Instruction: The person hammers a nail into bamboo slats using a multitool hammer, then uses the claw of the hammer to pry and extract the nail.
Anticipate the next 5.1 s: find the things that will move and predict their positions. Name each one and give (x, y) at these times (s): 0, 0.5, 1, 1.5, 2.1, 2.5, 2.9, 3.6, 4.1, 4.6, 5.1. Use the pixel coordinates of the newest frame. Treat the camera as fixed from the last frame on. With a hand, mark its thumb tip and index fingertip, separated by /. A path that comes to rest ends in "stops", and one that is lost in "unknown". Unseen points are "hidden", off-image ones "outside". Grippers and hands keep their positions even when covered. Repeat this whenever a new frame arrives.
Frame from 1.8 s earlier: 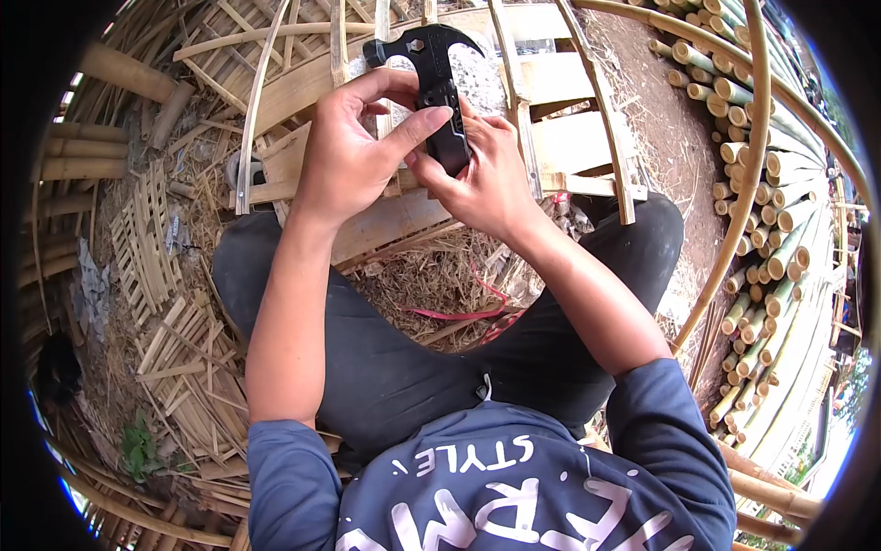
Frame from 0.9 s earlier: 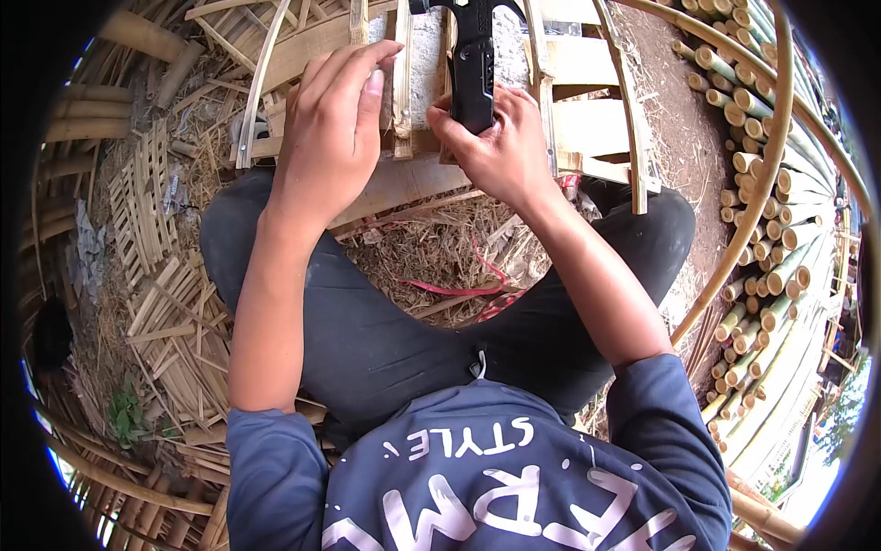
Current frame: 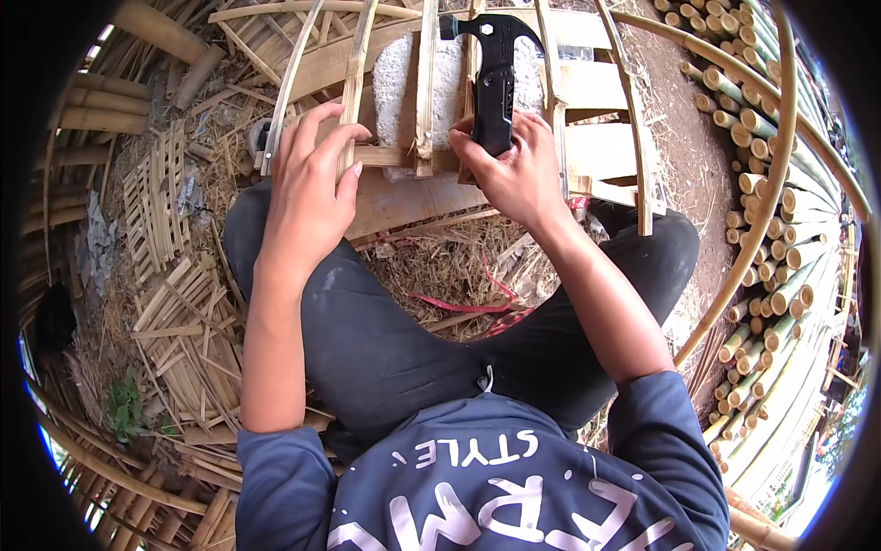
black multitool claw hammer: (496, 80) (495, 81) (495, 81) (493, 81) (461, 98) (460, 100) (460, 100) (460, 102) (461, 101) (469, 100) (471, 115)
bamboo slat frame: (471, 59) (471, 60) (471, 60) (470, 62) (473, 59) (474, 57) (475, 57) (474, 42) (471, 37) (465, 34) (457, 35)
left hand: (343, 167)/(359, 129) (422, 159)/(390, 100) (426, 165)/(395, 107) (415, 160)/(390, 111) (423, 158)/(389, 104) (410, 157)/(378, 110) (418, 153)/(373, 102) (420, 148)/(367, 98) (412, 151)/(367, 108) stops
right hand: (460, 140)/(466, 131) (457, 141)/(465, 135) (458, 138)/(466, 134) (458, 136)/(464, 134) (453, 148)/(454, 127) (449, 148)/(454, 127) (449, 148)/(453, 128) (449, 151)/(454, 131) (447, 151)/(455, 130) (452, 143)/(459, 129) (484, 146)/(493, 116)

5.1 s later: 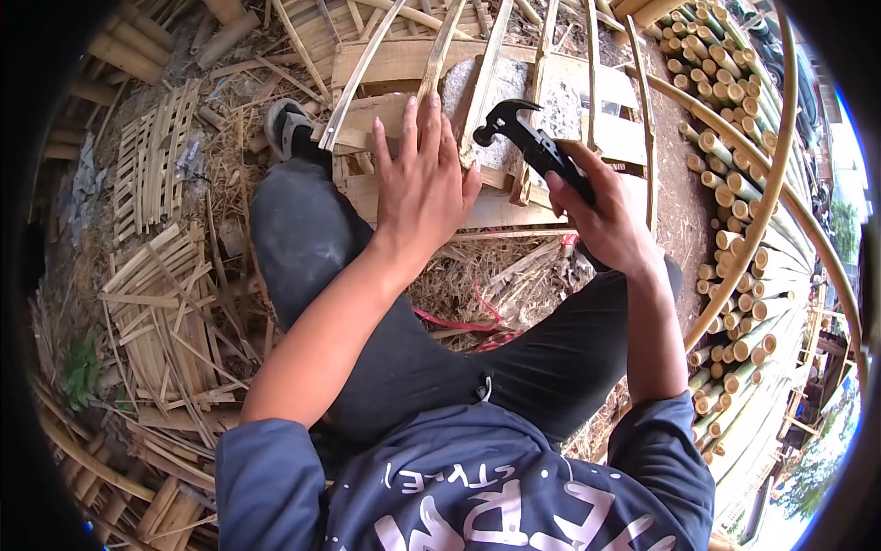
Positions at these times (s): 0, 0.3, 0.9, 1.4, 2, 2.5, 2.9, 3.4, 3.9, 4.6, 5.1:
black multitool claw hammer: (541, 147) (561, 134) (576, 138) (652, 145) (590, 132) (631, 128) (603, 135) (571, 147) (577, 144) (619, 145) (545, 152)
bamboo slat frame: (540, 76) (536, 78) (533, 85) (534, 90) (532, 94) (533, 97) (534, 100) (532, 111) (533, 112) (533, 104) (526, 120)
left hand: (471, 165)/(441, 115) (467, 167)/(440, 114) (469, 163)/(442, 113) (468, 165)/(443, 116) (470, 166)/(444, 115) (474, 165)/(445, 114) (470, 165)/(445, 112) (483, 164)/(446, 112) (497, 171)/(446, 114) (492, 167)/(446, 113) (497, 158)/(450, 105)
right hand: (551, 176)/(555, 152) (554, 172)/(565, 133) (559, 173)/(580, 137) (606, 174)/(616, 143) (567, 170)/(578, 132) (620, 160)/(635, 116) (599, 166)/(614, 121) (564, 181)/(583, 133) (569, 182)/(588, 131) (576, 185)/(604, 131) (560, 183)/(577, 126)

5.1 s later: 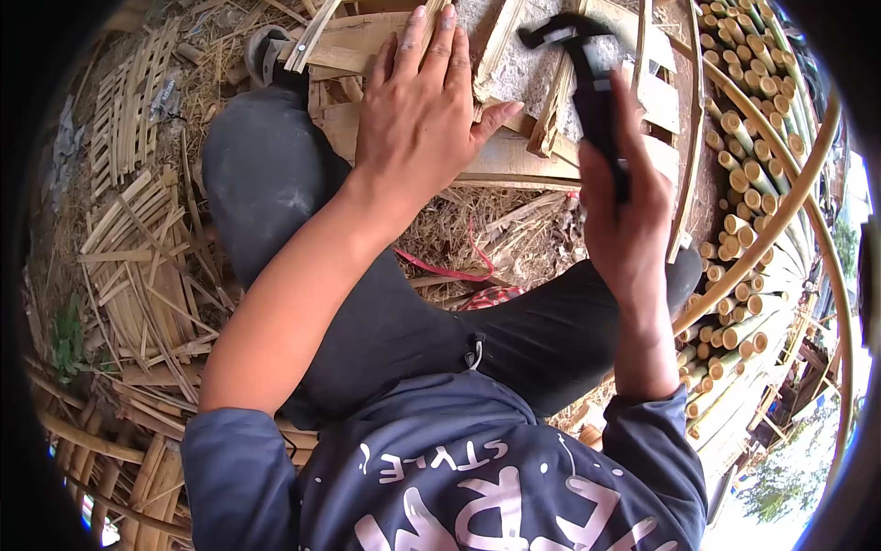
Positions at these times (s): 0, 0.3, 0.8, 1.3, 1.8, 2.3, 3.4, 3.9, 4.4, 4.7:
black multitool claw hammer: (592, 94) (566, 102) (578, 100) (603, 89) (649, 84) (688, 89) (696, 89) (693, 95) (729, 137) (697, 132)
bamboo slat frame: (567, 50) (576, 28) (575, 22) (566, 60) (570, 35) (570, 34) (568, 36) (578, 31) (582, 49) (587, 55)
left hand: (521, 91)/(463, 16) (517, 97)/(457, 25) (522, 100)/(461, 25) (515, 101)/(463, 25) (508, 96)/(459, 27) (506, 94)/(457, 28) (505, 91)/(459, 27) (508, 96)/(464, 23) (508, 96)/(477, 34) (519, 98)/(487, 35)
right hand: (607, 138)/(641, 71) (610, 135)/(633, 66) (609, 138)/(617, 70) (621, 137)/(629, 70) (649, 126)/(661, 67) (681, 131)/(691, 78) (642, 140)/(665, 80) (682, 144)/(709, 86) (716, 145)/(752, 131) (681, 150)/(724, 127)

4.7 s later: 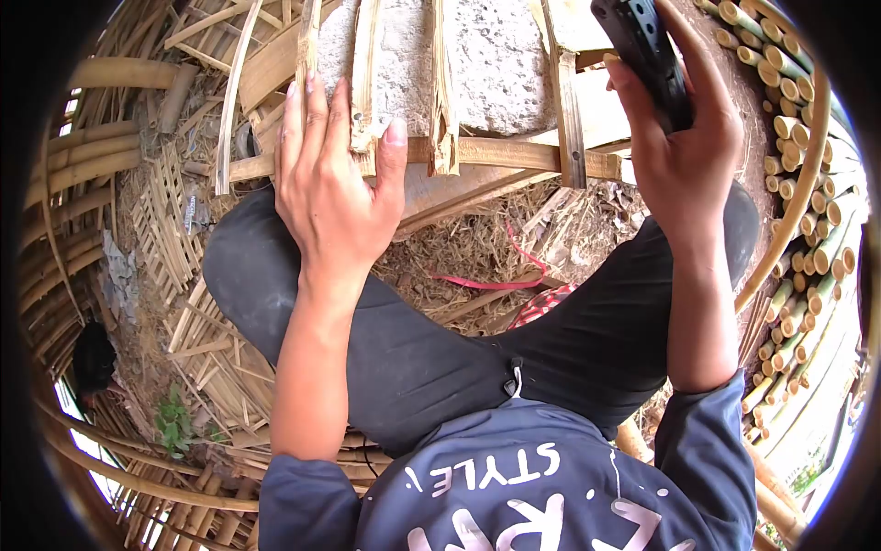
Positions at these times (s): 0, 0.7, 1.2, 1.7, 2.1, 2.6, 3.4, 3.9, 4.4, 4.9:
black multitool claw hammer: (636, 30) (550, 23) stops
bamboo slat frame: (440, 30) (413, 28) (419, 22) (420, 21) (417, 19) (401, 20) (399, 5) (415, 14) stops
left hand: (403, 126)/(341, 83) (405, 138)/(338, 119) (374, 131)/(347, 120) (377, 133)/(343, 127) (376, 133)/(340, 127) (391, 152)/(339, 126) (349, 123)/(336, 38) (368, 115)/(342, 106) (358, 138)/(346, 110) (366, 145)/(342, 114)
right hand: (632, 68)/(666, 0) (543, 74)/(565, 16) stops

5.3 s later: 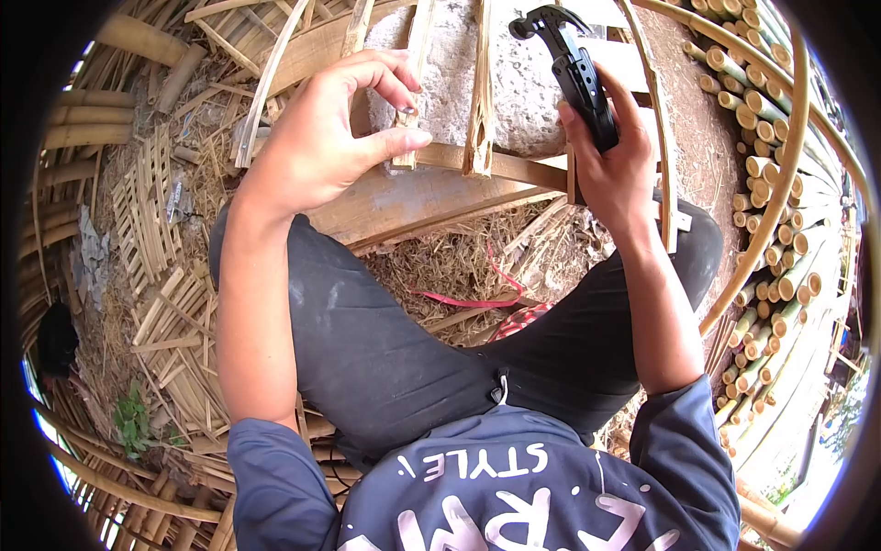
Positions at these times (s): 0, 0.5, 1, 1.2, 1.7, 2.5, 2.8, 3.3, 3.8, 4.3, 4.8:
black multitool claw hammer: (574, 72) (574, 71) (575, 73) (573, 74) (574, 73) (563, 82) (562, 81) (578, 76) (474, 122) (477, 109) (557, 84)
left hand: (418, 142)/(399, 117) (416, 145)/(408, 110) (417, 178)/(419, 32) (419, 192)/(412, 36) (394, 173)/(425, 22) (416, 186)/(427, 33) (410, 180)/(429, 34) (414, 186)/(427, 33) (419, 185)/(422, 38) (420, 182)/(428, 34) (433, 189)/(417, 38)
right hand: (562, 109)/(587, 68) (562, 110)/(586, 67) (564, 111)/(585, 70) (563, 111)/(585, 69) (559, 112)/(583, 72) (557, 120)/(576, 70) (555, 118)/(575, 69) (572, 117)/(590, 72) (515, 151)/(507, 65) (523, 148)/(522, 71) (555, 148)/(569, 60)

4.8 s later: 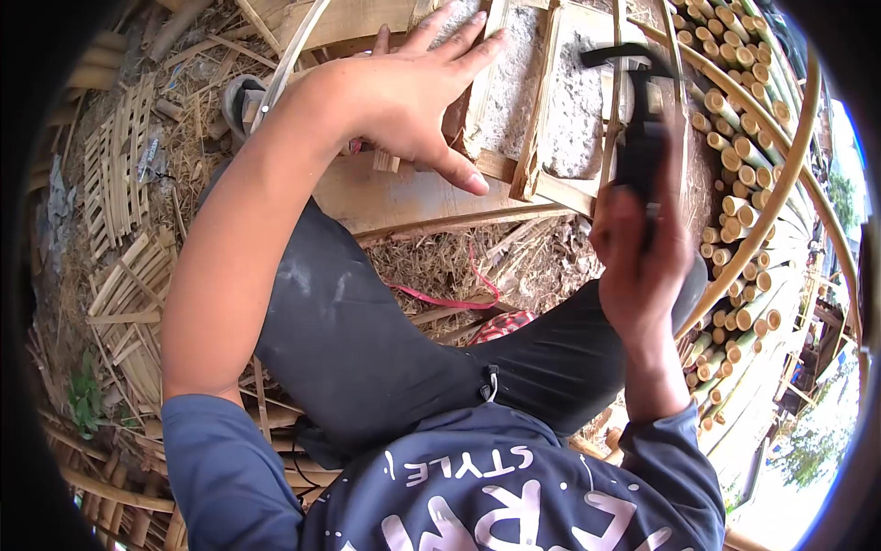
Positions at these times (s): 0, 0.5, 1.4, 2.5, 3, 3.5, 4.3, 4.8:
black multitool claw hammer: (641, 135) (733, 192) (717, 177) (569, 157) (579, 152) (560, 168) (580, 165) (571, 153)
left hand: (485, 197)/(496, 36) (468, 197)/(480, 34) (474, 217)/(495, 33) unknown
right hand: (623, 190)/(657, 118) (641, 210)/(682, 144) (700, 213)/(720, 147) (605, 201)/(616, 131) (607, 211)/(617, 135) (617, 215)/(636, 136) (623, 219)/(637, 143) (614, 178)/(611, 114)

